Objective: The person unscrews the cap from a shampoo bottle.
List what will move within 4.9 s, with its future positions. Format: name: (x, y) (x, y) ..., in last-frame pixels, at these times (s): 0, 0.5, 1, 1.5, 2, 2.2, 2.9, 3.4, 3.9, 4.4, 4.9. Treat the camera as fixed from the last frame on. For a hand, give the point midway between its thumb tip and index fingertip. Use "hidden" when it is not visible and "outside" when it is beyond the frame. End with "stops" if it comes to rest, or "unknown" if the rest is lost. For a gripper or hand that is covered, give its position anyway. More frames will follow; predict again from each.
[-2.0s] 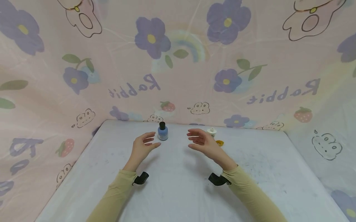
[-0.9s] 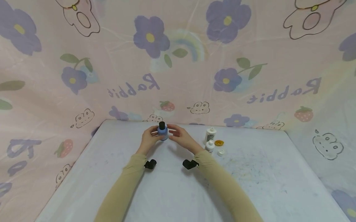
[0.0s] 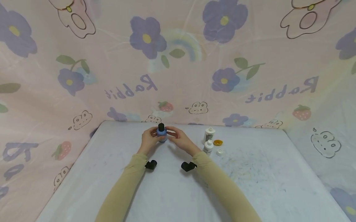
blue shampoo bottle: (162, 135) (167, 139) (176, 143) (183, 148) (188, 152) (188, 153) stops
black bottle cap: (161, 127) (166, 131) (176, 134) (185, 139) (193, 144) (194, 145) (198, 148) (198, 148) (198, 148) (196, 150) (195, 148)
left hand: (163, 132) (169, 136) (179, 140) (186, 146) (193, 151) (193, 152) (195, 155) stops
right hand: (168, 133) (176, 133) (184, 137) (190, 144) (194, 147) (195, 147) (198, 149) (198, 149) (198, 150) (197, 150) (195, 148)

